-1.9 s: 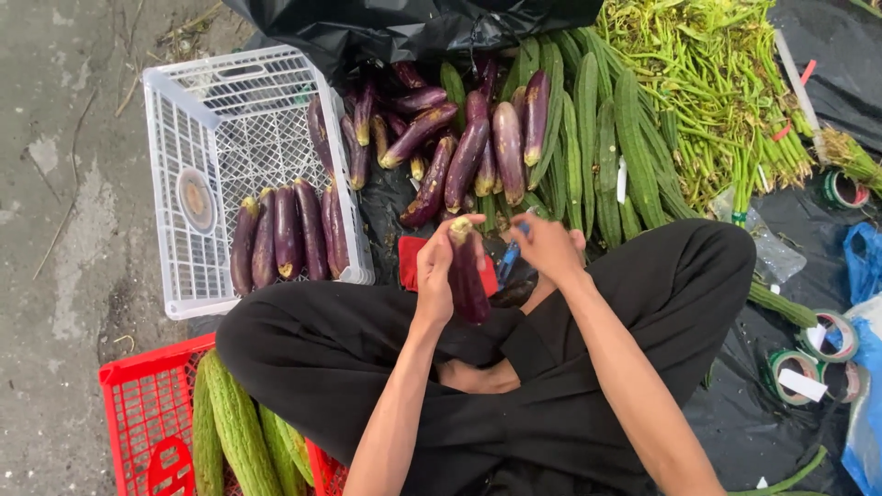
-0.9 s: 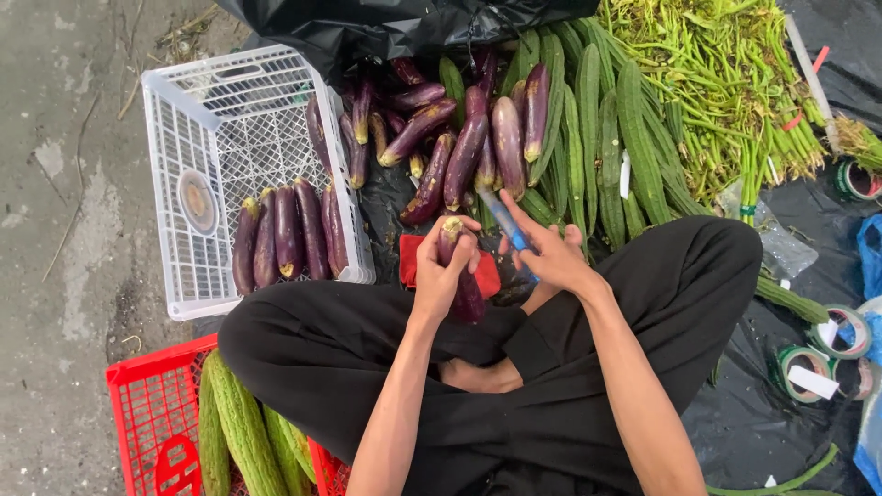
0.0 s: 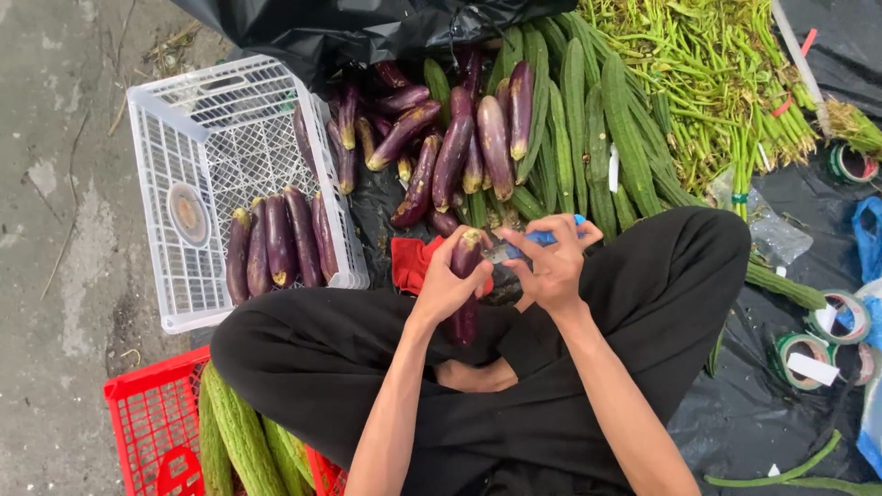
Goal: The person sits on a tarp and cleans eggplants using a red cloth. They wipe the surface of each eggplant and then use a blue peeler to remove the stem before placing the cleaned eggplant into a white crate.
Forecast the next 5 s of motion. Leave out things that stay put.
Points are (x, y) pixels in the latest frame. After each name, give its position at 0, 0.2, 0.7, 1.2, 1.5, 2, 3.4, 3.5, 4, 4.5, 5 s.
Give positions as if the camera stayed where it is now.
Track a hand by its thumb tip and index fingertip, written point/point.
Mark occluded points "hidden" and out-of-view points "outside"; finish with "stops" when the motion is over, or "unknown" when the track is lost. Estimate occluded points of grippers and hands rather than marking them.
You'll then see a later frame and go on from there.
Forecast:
blue utility knife: (535, 240) (531, 240) (530, 240) (530, 243) (530, 244) (539, 241) (535, 238) (528, 244) (526, 246) (557, 224) (539, 234)
left hand: (495, 262)/(490, 248) (497, 264)/(490, 247) (488, 262)/(489, 254) (498, 265)/(484, 260) (502, 260)/(476, 269) (509, 261)/(478, 269) (506, 262)/(482, 271) (509, 269)/(480, 269) (512, 265)/(481, 261) (508, 263)/(476, 264) (475, 244)/(479, 267)
right hand: (500, 248)/(504, 220) (493, 257)/(498, 230) (489, 257)/(490, 234) (492, 256)/(496, 239) (493, 254)/(497, 240) (500, 254)/(503, 235) (504, 241)/(509, 222) (494, 255)/(505, 223) (489, 259)/(504, 242) (524, 214)/(545, 219) (504, 225)/(527, 223)

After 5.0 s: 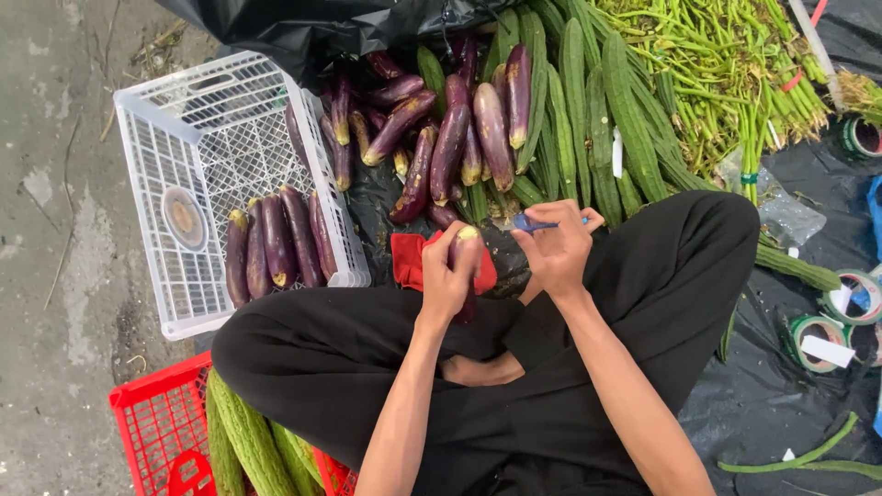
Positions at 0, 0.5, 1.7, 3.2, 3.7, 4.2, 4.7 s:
purple eggplant: (466, 269) (463, 237) (457, 234) (460, 233) (466, 236) (469, 240) (461, 236)
blue utility knife: (543, 222) (536, 216) (532, 211) (526, 210) (522, 211) (515, 214) (526, 212)
left hand: (476, 235)/(480, 259) (468, 224)/(467, 207) (473, 226)/(466, 216) (479, 228)/(462, 215) (478, 234)/(468, 221) (483, 242)/(473, 228) (488, 234)/(463, 218)
right hand: (506, 214)/(530, 211) (504, 217)/(523, 212) (512, 208)/(523, 206) (493, 218)/(514, 208) (494, 213)/(506, 203) (483, 222)/(497, 214) (495, 215)/(510, 206)

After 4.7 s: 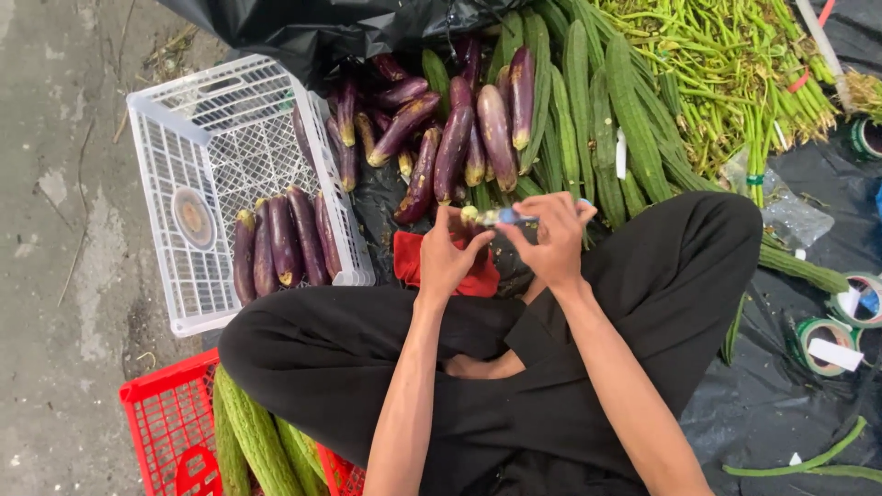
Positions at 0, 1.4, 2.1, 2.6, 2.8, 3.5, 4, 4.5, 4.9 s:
blue utility knife: (529, 214) (519, 221) (517, 220) (574, 196) (531, 217) (577, 200) (515, 226) (564, 203) (516, 221)
left hand: (492, 236)/(466, 220) (485, 242)/(468, 234) (488, 240)/(465, 228) (488, 242)/(469, 229) (488, 241)/(466, 228) (487, 240)/(463, 222) (492, 248)/(470, 235) (491, 249)/(466, 248) (482, 240)/(464, 230)
right hand: (498, 217)/(512, 208) (490, 230)/(502, 223) (482, 234)/(495, 218) (540, 183)/(560, 191) (499, 220)/(518, 219) (540, 187)/(560, 189) (485, 240)/(493, 227) (535, 190)/(557, 199) (485, 233)/(500, 221)

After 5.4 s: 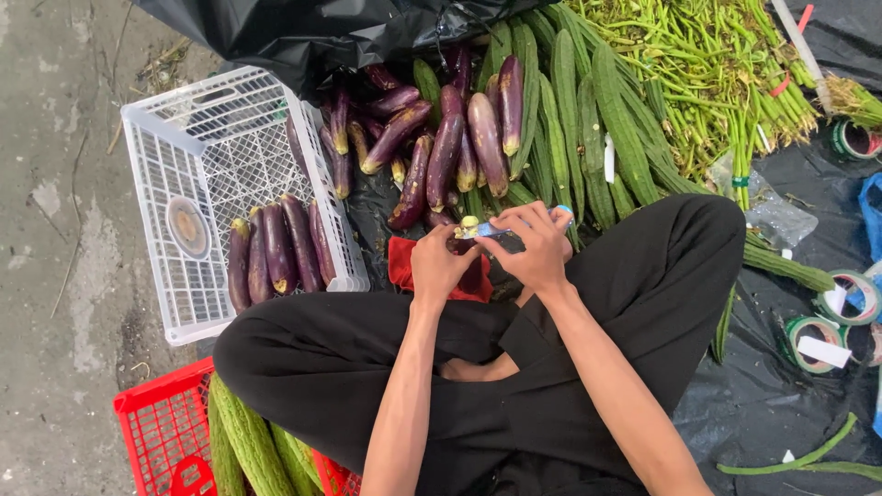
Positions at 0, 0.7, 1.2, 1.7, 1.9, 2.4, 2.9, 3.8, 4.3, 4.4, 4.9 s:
blue utility knife: (507, 226) (528, 215) (506, 227) (506, 229) (505, 230) (506, 230) (540, 213) (528, 227) (515, 245) stops
right hand: (481, 233)/(491, 225) (508, 208)/(519, 206) (479, 239)/(490, 230) (480, 239)/(493, 233) (477, 240)/(492, 233) (477, 240)/(492, 236) (508, 217)/(527, 205) (512, 212)/(525, 220) (509, 234)/(541, 159) (511, 235)/(538, 163) (496, 230)/(511, 189)

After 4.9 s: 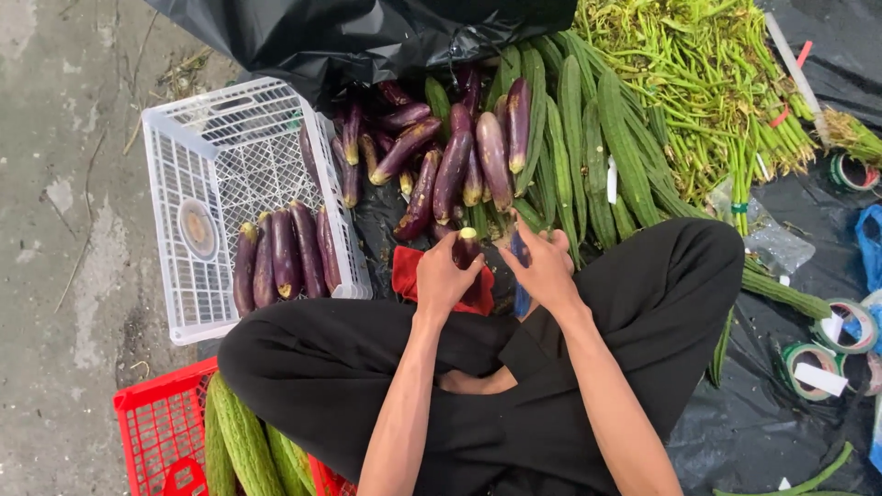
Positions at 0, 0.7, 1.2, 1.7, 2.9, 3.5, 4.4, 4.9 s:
purple eggplant: (467, 259) (471, 266) (471, 267) (474, 266) (469, 262) (417, 262) (461, 300) (474, 327)
blue utility knife: (521, 267) (525, 249) (529, 251) (536, 253) (546, 244) (520, 235) stops
red cloth: (436, 280) (436, 280) (436, 280) (436, 280) (436, 280) (449, 268) (473, 242) (491, 267)
left hand: (480, 260)/(462, 238) (489, 270)/(483, 240) (489, 274)/(484, 245) (488, 277)/(486, 244) (482, 266)/(482, 230) (381, 227)/(405, 203) (492, 299)/(483, 315) (504, 305)/(503, 315)
right hand: (502, 249)/(517, 210) (475, 265)/(480, 226) (477, 260)/(487, 225) (485, 262)/(489, 242) (521, 229)/(523, 216) (462, 308)/(452, 280) (550, 242)/(506, 225) (470, 229)/(470, 221)

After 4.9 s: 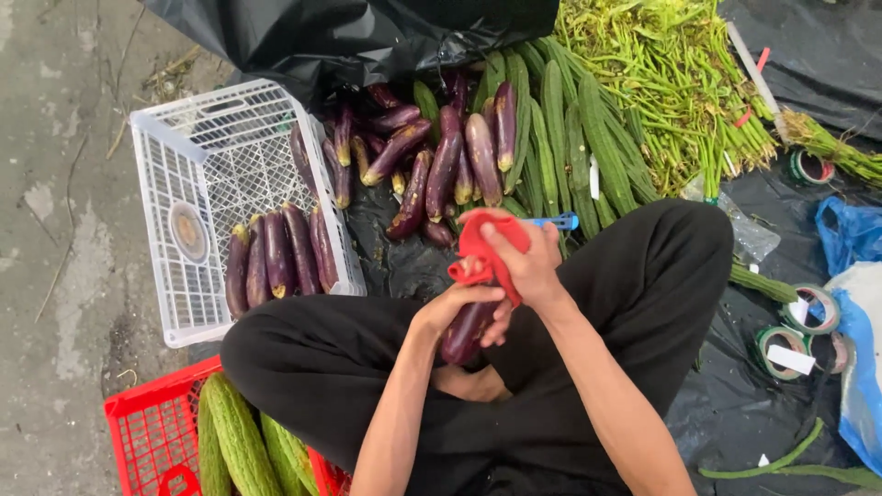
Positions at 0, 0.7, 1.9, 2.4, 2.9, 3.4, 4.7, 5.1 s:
purple eggplant: (471, 317) (489, 347) (469, 290) (504, 279) (508, 269) (506, 254) (521, 280) (495, 266)
red cloth: (492, 254) (521, 308) (503, 263) (544, 246) (542, 233) (522, 230) (553, 236) (518, 241)
left hand: (500, 295)/(500, 305) (490, 300)/(492, 363) (429, 240)/(495, 310) (499, 319)/(500, 322) (520, 312)/(511, 302) (525, 299)/(512, 277) (526, 329)/(497, 338) (492, 295)/(482, 279)
right hand: (468, 219)/(467, 212) (506, 260)/(503, 241) (454, 282)/(460, 235) (496, 246)/(490, 218) (504, 236)/(520, 223) (562, 203)/(525, 200) (549, 254)/(534, 211) (492, 233)/(500, 226)

